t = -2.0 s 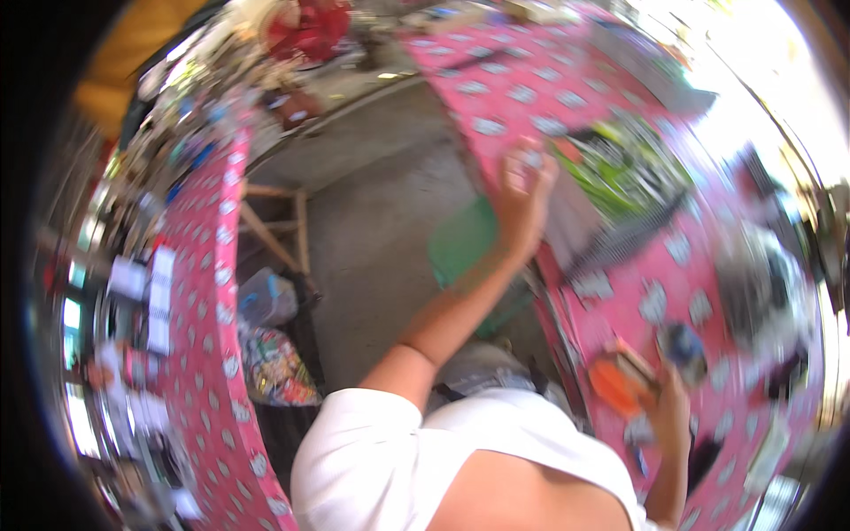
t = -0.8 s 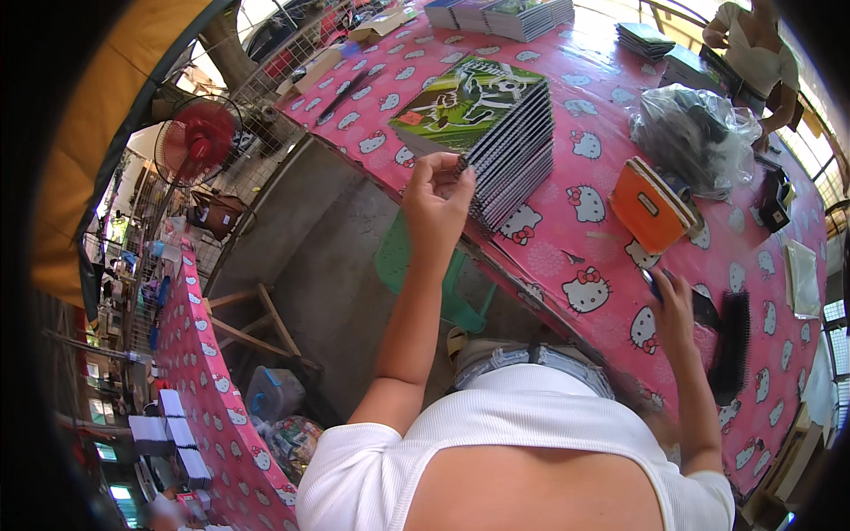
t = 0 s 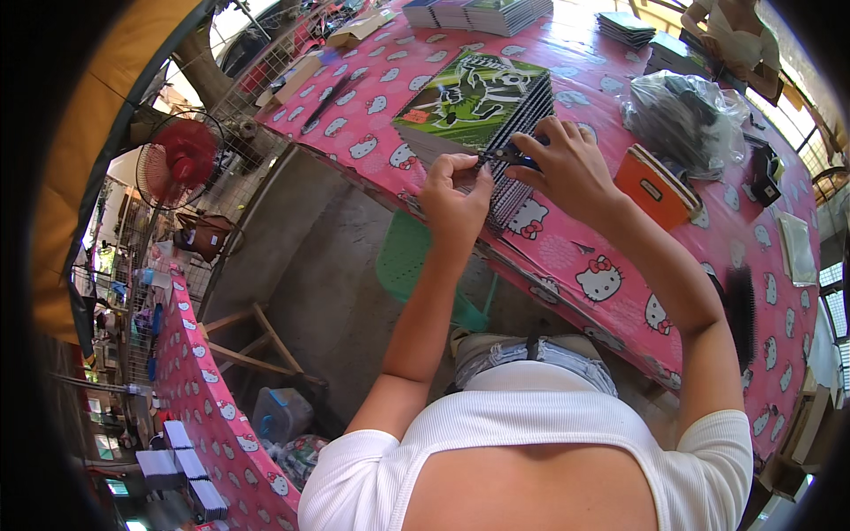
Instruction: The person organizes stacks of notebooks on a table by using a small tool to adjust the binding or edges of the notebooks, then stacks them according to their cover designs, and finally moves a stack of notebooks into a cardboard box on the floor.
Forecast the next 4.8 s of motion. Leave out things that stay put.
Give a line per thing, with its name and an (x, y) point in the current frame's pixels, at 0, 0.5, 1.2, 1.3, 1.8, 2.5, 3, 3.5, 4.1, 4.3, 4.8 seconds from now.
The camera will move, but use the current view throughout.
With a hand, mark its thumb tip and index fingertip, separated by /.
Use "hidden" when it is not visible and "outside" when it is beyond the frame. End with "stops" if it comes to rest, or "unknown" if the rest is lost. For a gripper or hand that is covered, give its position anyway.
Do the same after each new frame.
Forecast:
blue-handled pliers: (513, 155) (532, 159) (531, 166) (523, 171) (526, 183) (520, 188) (524, 189) (531, 198) stops
bunch of black coil clippings: hidden hidden (474, 168) (471, 169) (465, 178) (467, 186) (467, 188) (462, 192) (472, 198) (469, 200) (464, 203)
left hand: (487, 167)/(472, 159) (477, 163)/(464, 167) (488, 168)/(466, 167) (484, 170)/(461, 167) (481, 179)/(456, 171) (484, 186)/(463, 173) (485, 189)/(466, 177) (486, 193)/(467, 182) (494, 199)/(474, 188) (493, 201)/(475, 190) (487, 202)/(471, 193)
right hand: (512, 173)/(521, 142) (518, 175)/(555, 154) (510, 180)/(550, 165) (513, 193)/(554, 183) (520, 203)/(560, 195) (507, 201)/(551, 200) (513, 203)/(555, 200) (521, 213)/(560, 206) (515, 212)/(552, 208) (522, 217)/(557, 210) (515, 220)/(552, 215)

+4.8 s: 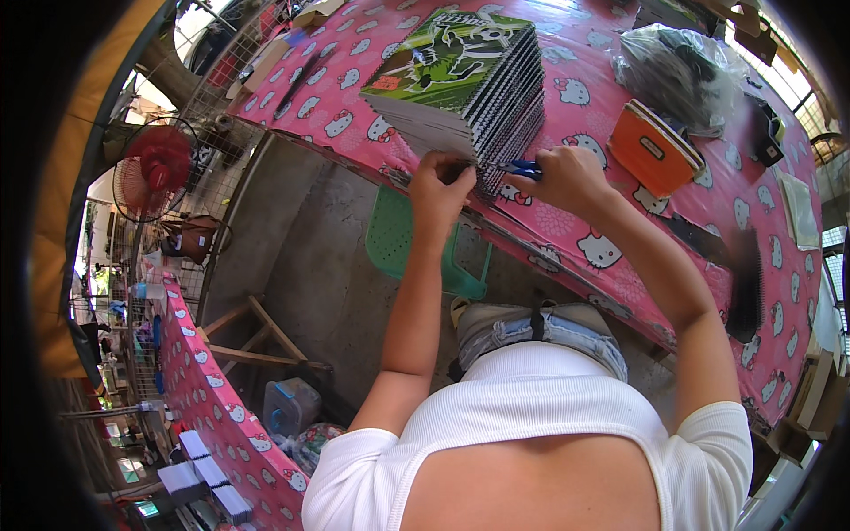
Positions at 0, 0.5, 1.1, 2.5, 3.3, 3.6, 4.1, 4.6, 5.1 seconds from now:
blue-handled pliers: (522, 169) (529, 172) (516, 173) (518, 181) (518, 182) (524, 187) stops
bunch of black coil clippings: (452, 171) (454, 173) (462, 178) (467, 188) (467, 191) (461, 192) (467, 193) (471, 195) (475, 196)
left hand: (476, 168)/(458, 160) (480, 171)/(460, 161) (483, 174)/(466, 168) (489, 185)/(476, 178) (492, 191)/(474, 182) (484, 191)/(469, 184) (488, 192)/(474, 186) (494, 196)/(478, 187) (494, 199)/(477, 190)
right hand: (509, 186)/(549, 178) (517, 186)/(553, 179) (506, 187)/(541, 177) (510, 194)/(541, 176) (518, 202)/(537, 165) (524, 203)/(553, 187) (516, 203)/(548, 194) (517, 204)/(548, 197) (518, 205)/(542, 190)

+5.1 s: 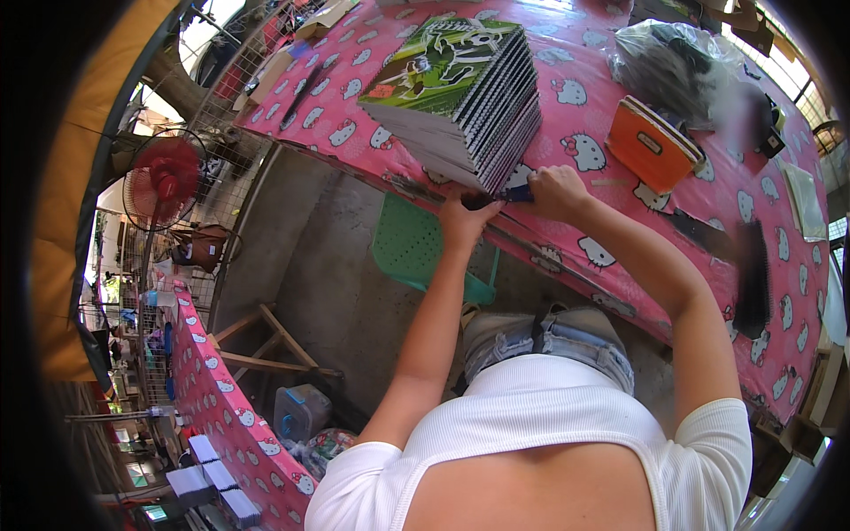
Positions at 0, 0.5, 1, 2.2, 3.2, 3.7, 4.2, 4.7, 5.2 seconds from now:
blue-handled pliers: (518, 194) (516, 194) (518, 194) (743, 53) (770, 84) (756, 59) (716, 41) (760, 27) (726, 29)
clear plastic bag of black coils: (673, 74) (673, 74) (673, 74) (688, 82) (684, 83) (675, 77) (662, 83) (659, 64) (661, 76)
left hand: (494, 203)/(477, 195) (492, 205)/(472, 198) (494, 207)/(475, 200) (713, 21)/(709, 21) (719, 79)/(701, 67) (682, 28)/(658, 27) (619, 20)/(606, 17) outside (622, 8)/(617, 12)
right hand: (517, 207)/(541, 191) (517, 208)/(538, 178) (520, 203)/(542, 190) (725, 41)/(730, 61) (756, 72)/(755, 75) (740, 54)/(743, 66) (714, 51)/(714, 51) (742, 14)/(740, 14) (714, 42)/(730, 43)

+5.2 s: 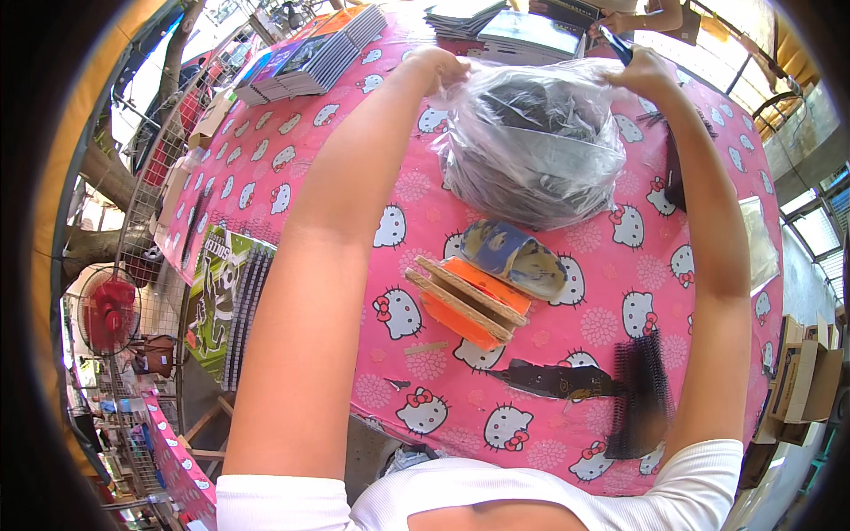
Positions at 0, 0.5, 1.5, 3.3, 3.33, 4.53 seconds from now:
blue-handled pliers: (620, 49) (679, 122) (595, 39) (180, 492) (188, 484) (344, 388)
left hand: (466, 67)/(462, 73) (429, 39)/(409, 45) (489, 339)/(528, 317) (187, 450)/(155, 454) (204, 444)/(171, 446) (246, 408)/(247, 397)
right hand: (600, 79)/(629, 70) (656, 142)/(676, 128) (573, 46)/(601, 31) (189, 500)/(153, 477) (201, 496)/(168, 474) (338, 407)/(346, 380)

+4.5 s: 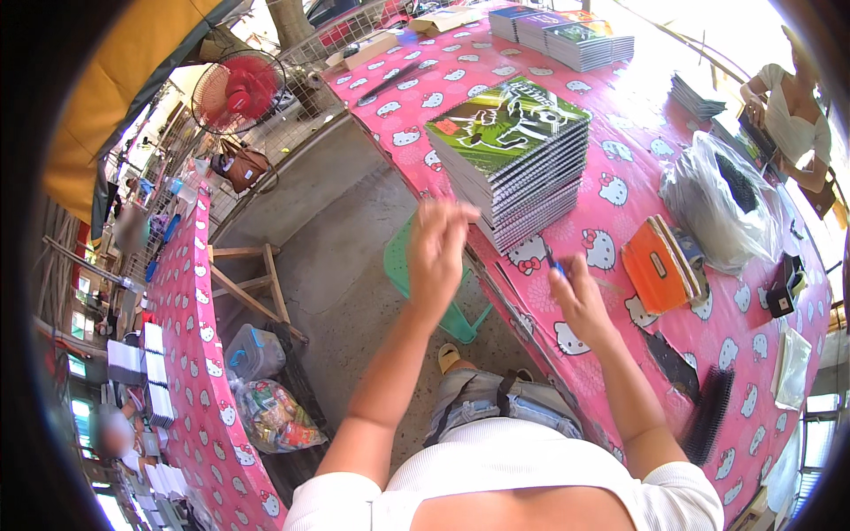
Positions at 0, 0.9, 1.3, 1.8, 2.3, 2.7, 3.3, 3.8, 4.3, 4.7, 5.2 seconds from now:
blue-handled pliers: (556, 267) (535, 219) (528, 213) (535, 226) (523, 231) (527, 226) (528, 226) (521, 229) (519, 243) (525, 238) (518, 239)
left hand: (465, 219)/(473, 212) (553, 163)/(532, 101) (553, 152)/(532, 97) (534, 174)/(528, 103) (527, 182)/(533, 107) (524, 181)/(535, 108) unknown
right hand: (544, 279)/(554, 264) (536, 193)/(525, 215) (526, 219)/(541, 194) (524, 227)/(535, 211) (530, 213)/(530, 222) (519, 231)/(538, 212) (520, 237)/(542, 209) (517, 233)/(529, 227) (521, 232)/(522, 232) (515, 236)/(528, 228) (510, 244)/(529, 229)

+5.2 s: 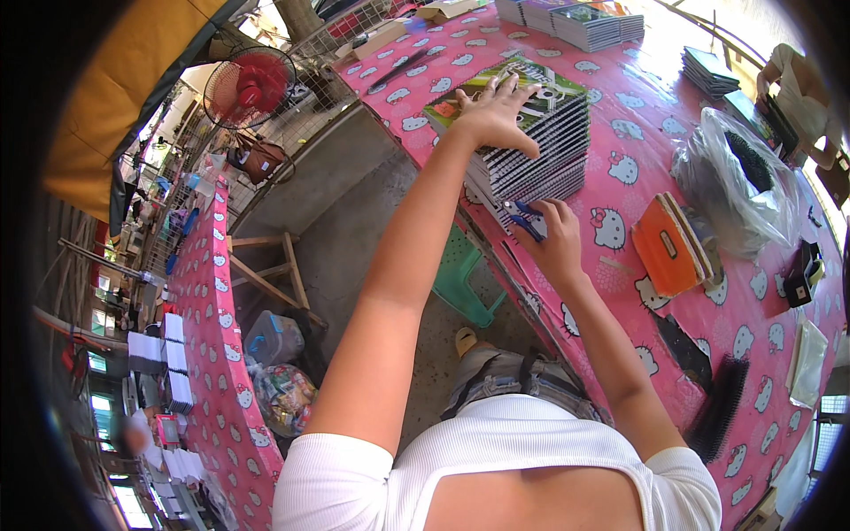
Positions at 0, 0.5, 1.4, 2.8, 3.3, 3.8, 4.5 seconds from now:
blue-handled pliers: (523, 218) (524, 220) (522, 234) (535, 230) (528, 243) (527, 230) (526, 245)
right hand: (516, 223)/(535, 208) (519, 222)/(537, 206) (525, 218)/(528, 226) (523, 236)/(539, 220) (523, 227)/(534, 232) (524, 233)/(534, 229) (527, 232)/(532, 237)

